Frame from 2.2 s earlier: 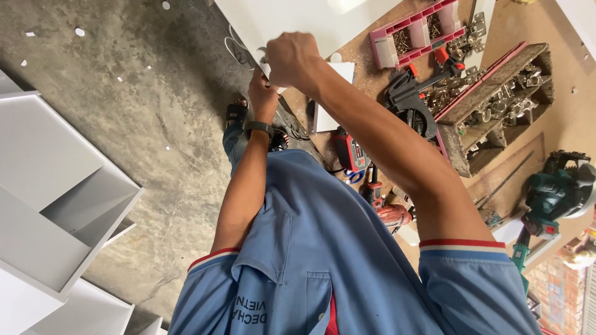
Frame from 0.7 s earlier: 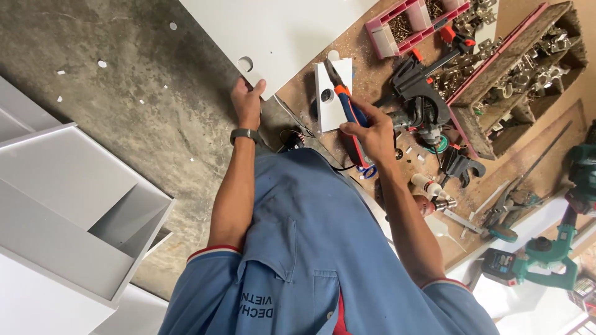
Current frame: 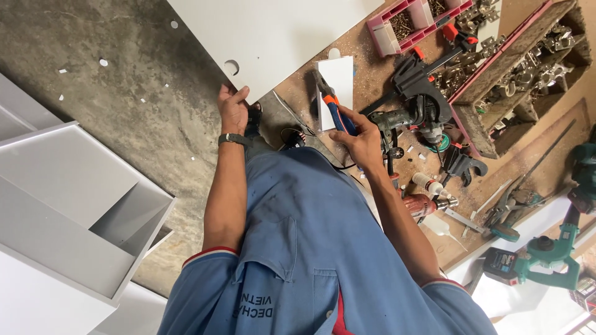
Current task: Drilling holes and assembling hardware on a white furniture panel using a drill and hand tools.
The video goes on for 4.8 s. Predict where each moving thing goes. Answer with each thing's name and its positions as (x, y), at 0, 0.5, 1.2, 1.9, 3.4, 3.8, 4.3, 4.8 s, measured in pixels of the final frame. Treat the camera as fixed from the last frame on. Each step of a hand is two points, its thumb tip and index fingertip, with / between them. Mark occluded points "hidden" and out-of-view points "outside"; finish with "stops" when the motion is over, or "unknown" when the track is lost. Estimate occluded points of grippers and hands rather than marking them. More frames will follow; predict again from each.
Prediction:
pliers with blue and orange handles: (332, 103) (313, 106) hidden hidden (531, 231) (512, 151) (495, 136) (518, 173)
large white panel with two round holes: (270, 35) (266, 40) (298, 34) (293, 32) outside outside outside outside
left hand: (247, 88)/(236, 75) (251, 87)/(236, 74) (255, 83)/(250, 77) (250, 77)/(245, 72) (271, 90)/(262, 83) (279, 104)/(271, 93) (280, 141)/(278, 122) (436, 159)/(442, 138)
right hand: (329, 137)/(339, 108) (318, 136)/(320, 105) (257, 82)/(255, 78) (246, 77)/(246, 78) (515, 222)/(519, 216) (497, 158)/(502, 153) (481, 150)/(486, 143) (494, 193)/(511, 169)

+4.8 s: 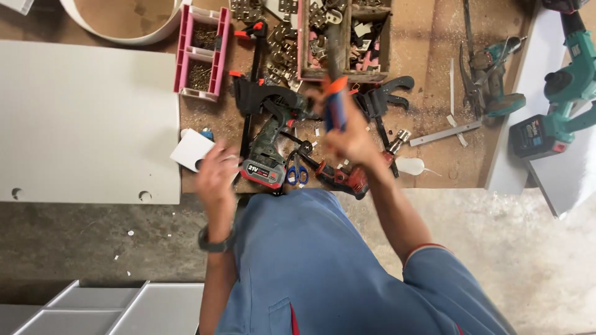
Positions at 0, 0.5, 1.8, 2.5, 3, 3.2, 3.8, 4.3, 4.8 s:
pliers with blue and orange handles: (335, 93) (218, 166) (190, 136) (189, 136) (174, 119) (171, 100) (175, 97) (176, 106) (176, 105)
small black plastic fitting: hidden (187, 170) (150, 110) (157, 103) (136, 91) (134, 67) (138, 59) (127, 75) (122, 77)
left hand: (224, 163)/(213, 142) (192, 171)/(187, 153) (151, 112)/(149, 103) (155, 106)/(152, 95) (135, 95)/(134, 78) (126, 70)/(133, 54) (128, 66)/(135, 48) (112, 72)/(134, 78) (110, 76)/(118, 70)
right hand: (329, 133)/(326, 95) (218, 209)/(207, 160) (177, 162)/(190, 132) (192, 179)/(193, 126) (192, 155)/(183, 98) (196, 137)/(194, 84) (191, 134)/(189, 95) (182, 154)/(164, 107) (185, 135)/(179, 88)

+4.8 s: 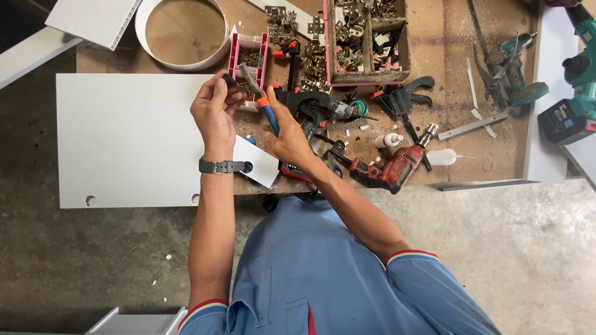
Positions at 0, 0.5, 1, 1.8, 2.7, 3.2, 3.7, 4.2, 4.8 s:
pliers with blue and orange handles: (264, 104) (264, 107) (256, 110) (253, 106) (267, 114) (266, 108) (267, 103) (267, 105) (276, 102)
small black plastic fitting: (228, 81) (240, 82) hidden hidden (226, 90) (231, 90) (237, 89) (230, 97) (229, 98)
left hand: (221, 80)/(225, 76) (236, 78)/(237, 89) (232, 81)/(236, 94) (225, 80)/(226, 94) (215, 86)/(223, 87) (230, 94)/(226, 85) (237, 94)/(234, 86) (226, 102)/(227, 89) (228, 102)/(227, 86)
right hand: (267, 132)/(271, 89) (277, 138)/(277, 88) (262, 145)/(271, 96) (266, 139)/(262, 95) (271, 147)/(257, 125) (275, 141)/(271, 94) (285, 135)/(272, 85) (290, 133)/(270, 89) (297, 131)/(278, 86)

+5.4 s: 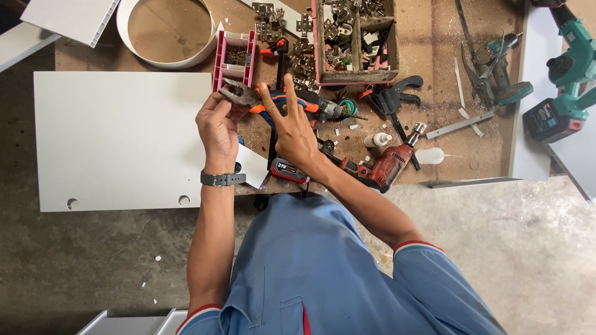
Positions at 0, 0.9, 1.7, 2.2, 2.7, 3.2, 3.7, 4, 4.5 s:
pliers with blue and orange handles: (263, 100) (257, 105) (271, 92) (260, 102) (255, 105) (253, 109) (273, 92) (273, 96) (261, 102)
left hand: (227, 98)/(231, 93) (226, 98)/(229, 89) (218, 94)/(227, 86) (226, 95)/(228, 96) (224, 98)/(227, 107) (220, 100)/(223, 108) (217, 101)/(220, 92) (213, 98)/(223, 87) (224, 98)/(227, 95)
right hand: (288, 129)/(262, 86) (284, 121)/(257, 88) (271, 119)/(271, 92) (280, 127)/(265, 87) (286, 122)/(259, 89) (281, 122)/(253, 90) (280, 127)/(269, 107) (274, 117)/(274, 114) (284, 128)/(263, 84)

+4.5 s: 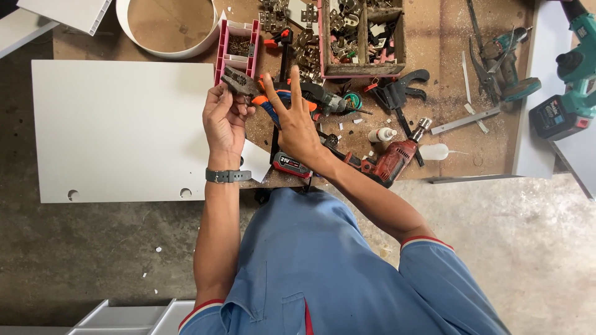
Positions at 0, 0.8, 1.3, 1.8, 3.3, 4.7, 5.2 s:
pliers with blue and orange handles: (264, 94) (259, 99) (253, 102) (272, 107) (251, 193) (258, 204) (202, 205)
small black plastic fitting: (232, 89) (229, 90) (224, 94) (192, 120) (165, 165) hidden hidden
left hand: (226, 89)/(229, 86) (226, 98)/(222, 98) (220, 99)/(216, 99) (190, 128)/(186, 116) (167, 163)/(163, 167) (171, 160)/(161, 157) (171, 155)/(166, 155)
right hand: (286, 122)/(267, 76) (284, 120)/(264, 81) (281, 120)/(262, 81) (269, 122)/(272, 119) (244, 197)/(248, 188) (251, 210)/(255, 206) (199, 222)/(206, 190)

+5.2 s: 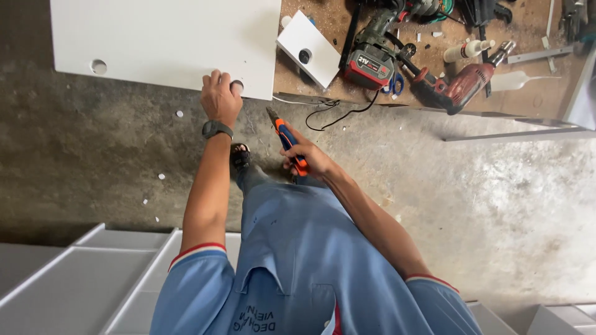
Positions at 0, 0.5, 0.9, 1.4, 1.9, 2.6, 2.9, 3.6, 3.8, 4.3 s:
pliers with blue and orange handles: (285, 136) (259, 103) (245, 102) (243, 100) (250, 96) (255, 97) (249, 101) (386, 138) (449, 125) (567, 44)
large white panel with two round holes: (166, 35) (166, 35) (166, 35) (166, 35) (166, 35) (166, 35) (166, 35) outside outside outside
left hand: (232, 83)/(228, 81) (242, 91)/(240, 60) (242, 89)/(240, 57) (242, 90)/(239, 57) (240, 89)/(239, 57) (242, 89)/(241, 58) (242, 89)/(242, 58) (250, 69)/(264, 74) (239, 77)/(252, 82) (220, 85)/(229, 90)
right hand: (287, 152)/(285, 122) (251, 125)/(265, 98) (235, 118)/(256, 92) (230, 114)/(250, 92) (235, 113)/(257, 93) (239, 115)/(258, 93) (237, 118)/(257, 96) (363, 148)/(382, 129) (420, 129)/(444, 119) (550, 44)/(554, 40)

